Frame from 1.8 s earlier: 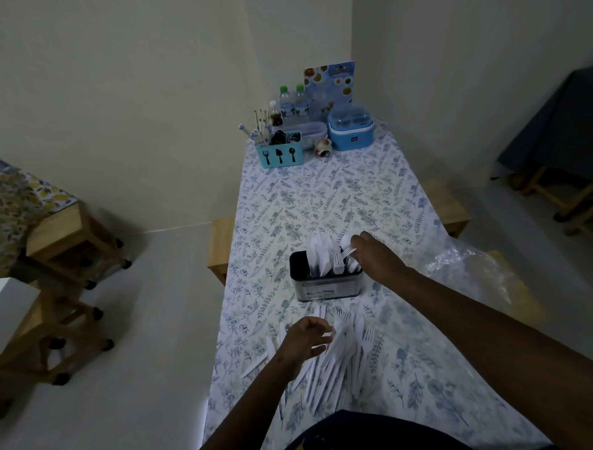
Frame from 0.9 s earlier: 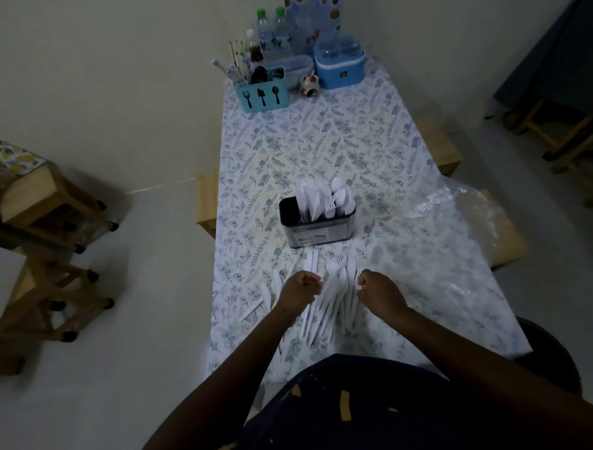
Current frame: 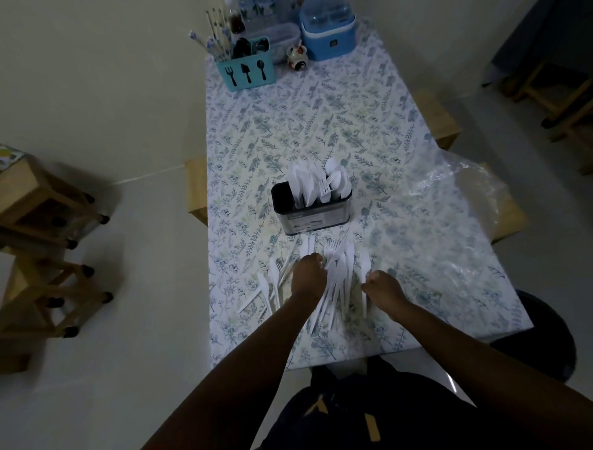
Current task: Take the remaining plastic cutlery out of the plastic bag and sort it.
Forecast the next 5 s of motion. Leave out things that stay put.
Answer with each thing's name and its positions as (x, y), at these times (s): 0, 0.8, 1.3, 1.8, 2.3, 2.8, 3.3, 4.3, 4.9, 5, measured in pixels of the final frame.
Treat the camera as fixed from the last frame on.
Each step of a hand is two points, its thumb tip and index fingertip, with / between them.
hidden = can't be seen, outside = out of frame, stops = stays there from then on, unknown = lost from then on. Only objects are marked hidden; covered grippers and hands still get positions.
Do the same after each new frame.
bunch of white plastic forks: (364, 276) (368, 276) (372, 269) (362, 274) (314, 283) (294, 285) (290, 283) (299, 276) (324, 272) (324, 274)
left hand: (322, 272)/(323, 265) (328, 271)/(326, 277) (332, 272)/(326, 274) (308, 273)/(314, 270) (267, 284)/(265, 288) (246, 283)/(251, 288) (253, 291)/(248, 288) (281, 281)/(289, 281) (322, 286)/(328, 280) (323, 286)/(327, 282)
right hand: (368, 289)/(374, 290) (371, 288)/(374, 290) (373, 282)/(379, 285) (356, 276)/(364, 281) (309, 284)/(320, 290) (300, 283)/(307, 292) (291, 283)/(300, 290) (301, 273)/(308, 277) (319, 266)/(336, 270) (320, 265)/(336, 270)

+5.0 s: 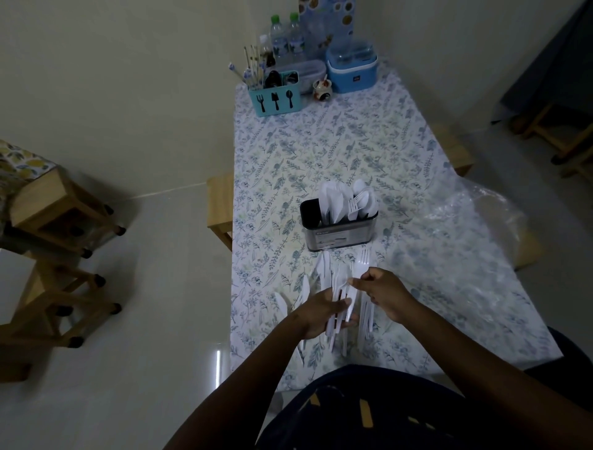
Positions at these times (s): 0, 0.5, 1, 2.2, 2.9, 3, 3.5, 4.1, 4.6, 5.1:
bunch of white plastic forks: (355, 287) (350, 287) (346, 286) (355, 264) (361, 208) (359, 201) (361, 203) (353, 217) (351, 216) (361, 217)
left hand: (349, 301)/(354, 297) (352, 293)/(352, 299) (365, 295)/(342, 290) (370, 284)/(356, 274) (350, 254)/(336, 244) (351, 254)/(336, 243) (353, 249)/(341, 242) (371, 244)/(360, 224) (362, 232)/(352, 255) (366, 238)/(361, 260)
right hand: (347, 280)/(364, 285) (364, 256)/(359, 264) (336, 258)/(364, 263) (357, 250)/(356, 248) (374, 184)/(376, 183) (371, 176)/(371, 175) (365, 178)/(363, 174) (354, 196)/(352, 194) (342, 210)/(347, 201) (350, 216)/(355, 211)

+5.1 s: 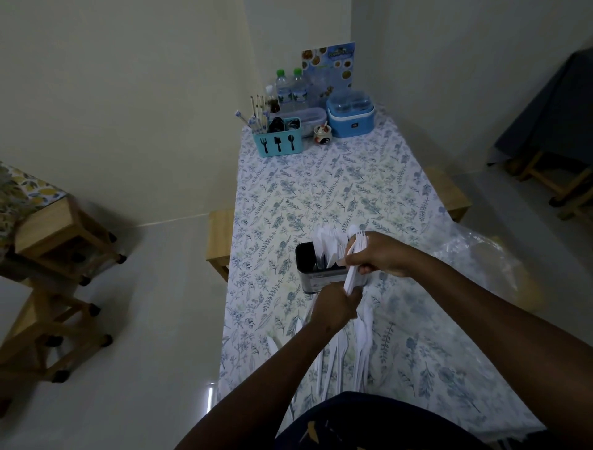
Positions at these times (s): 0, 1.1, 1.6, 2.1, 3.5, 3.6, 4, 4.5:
bunch of white plastic forks: (355, 263) (351, 233) (344, 246) (343, 253) stops
left hand: (359, 286)/(354, 308) (342, 298)/(334, 298) (341, 300)/(336, 303) (338, 301)/(334, 304) (289, 368)/(280, 349) (293, 370)/(273, 349) (302, 366)/(282, 340) (297, 361)/(293, 354)
right hand: (343, 264)/(348, 258) (344, 229)/(350, 219) (338, 251)/(341, 237) (336, 257)/(341, 241) (360, 365)/(371, 353) (357, 367)/(369, 354) (362, 365)/(371, 348) (356, 368)/(365, 347)

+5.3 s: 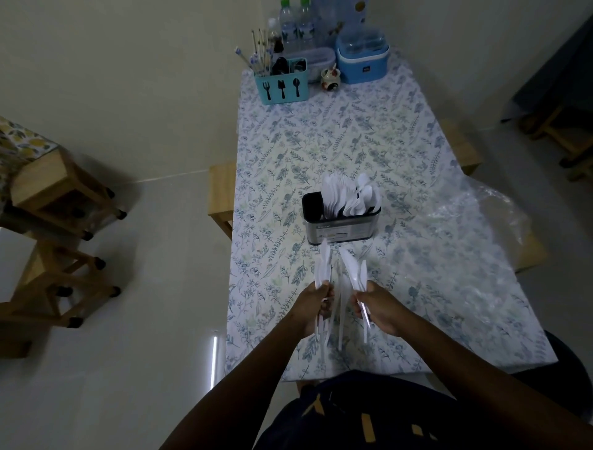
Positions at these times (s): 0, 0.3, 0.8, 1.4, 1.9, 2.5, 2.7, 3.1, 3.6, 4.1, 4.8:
bunch of white plastic knives: (359, 288) (361, 288) (351, 286) (343, 294) (336, 292) (328, 291) (327, 291) (321, 290) (308, 281) (309, 272) (312, 266)
left hand: (326, 283)/(332, 292) (325, 279)/(329, 292) (337, 283)/(338, 291) (339, 284)/(331, 295) (337, 282)/(333, 290) (325, 282)/(334, 286) (322, 279)/(333, 282) (312, 269)/(326, 281) (289, 254)/(296, 261) (307, 250)/(303, 258) (321, 252)/(323, 260)
right hand: (355, 293)/(353, 290) (355, 291)/(355, 291) (350, 298)/(347, 295) (344, 306)/(344, 305) (342, 308)/(342, 309) (343, 307)/(338, 313) (342, 304)/(343, 318) (340, 303)/(345, 320) (353, 294)/(334, 315) (366, 287)/(335, 298) (365, 270)/(331, 287)

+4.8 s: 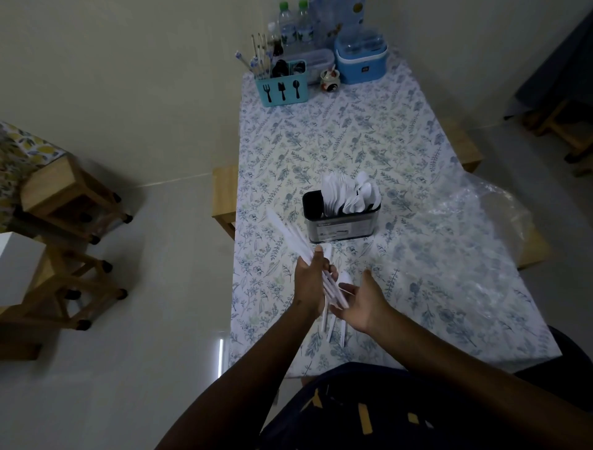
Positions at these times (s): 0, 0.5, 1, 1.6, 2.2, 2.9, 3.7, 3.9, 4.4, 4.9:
bunch of white plastic knives: (313, 263) (329, 272) (329, 285) (322, 294) (294, 293) (271, 297) (274, 294) (278, 292) (305, 284) (316, 278)
left hand: (322, 249)/(324, 257) (346, 278)/(331, 290) (350, 285)/(334, 296) (344, 289)/(330, 298) (311, 278)/(305, 284) (284, 283)/(282, 286) (288, 282)/(285, 286) (296, 282)/(291, 282) (322, 267)/(323, 265) (330, 259)/(336, 266)
right hand: (366, 266)/(332, 284) (367, 187)/(345, 202) (337, 212)/(325, 233) (344, 219)/(327, 234) (322, 301)/(348, 296) (321, 289)/(328, 280) (327, 289)/(331, 284) (330, 287)/(334, 289) stops

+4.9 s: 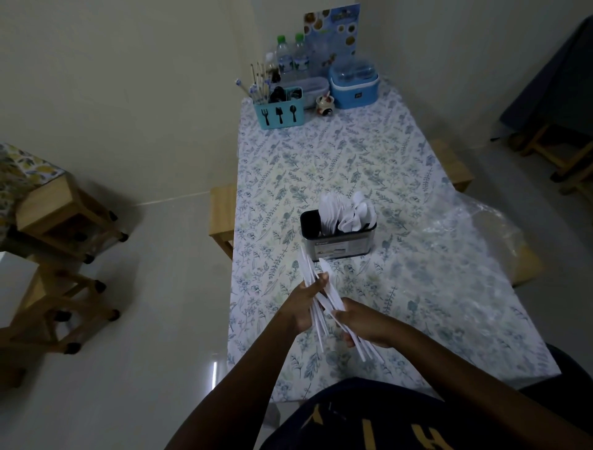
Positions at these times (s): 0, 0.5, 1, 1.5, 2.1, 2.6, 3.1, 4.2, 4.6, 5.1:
bunch of white plastic knives: (314, 297) (319, 298) (321, 296) (318, 296) (302, 275) (315, 271) (312, 260) (311, 262) (324, 273) (326, 280)
left hand: (329, 278)/(334, 284) (322, 275)/(329, 283) (325, 273)/(325, 272) (315, 259)/(317, 270) (283, 241)/(282, 246) (324, 252)/(312, 251) (333, 257)/(327, 255) (331, 259)/(326, 273) (344, 278)/(334, 287) (346, 286)/(335, 291)
right hand: (330, 308)/(328, 309) (324, 304)/(328, 306) (319, 325)/(327, 314) (311, 327)/(322, 314) (353, 287)/(331, 302) (344, 292)/(328, 289) (352, 284)/(330, 284) (359, 258)/(337, 264) (336, 212)/(327, 214) (330, 214)/(314, 228)

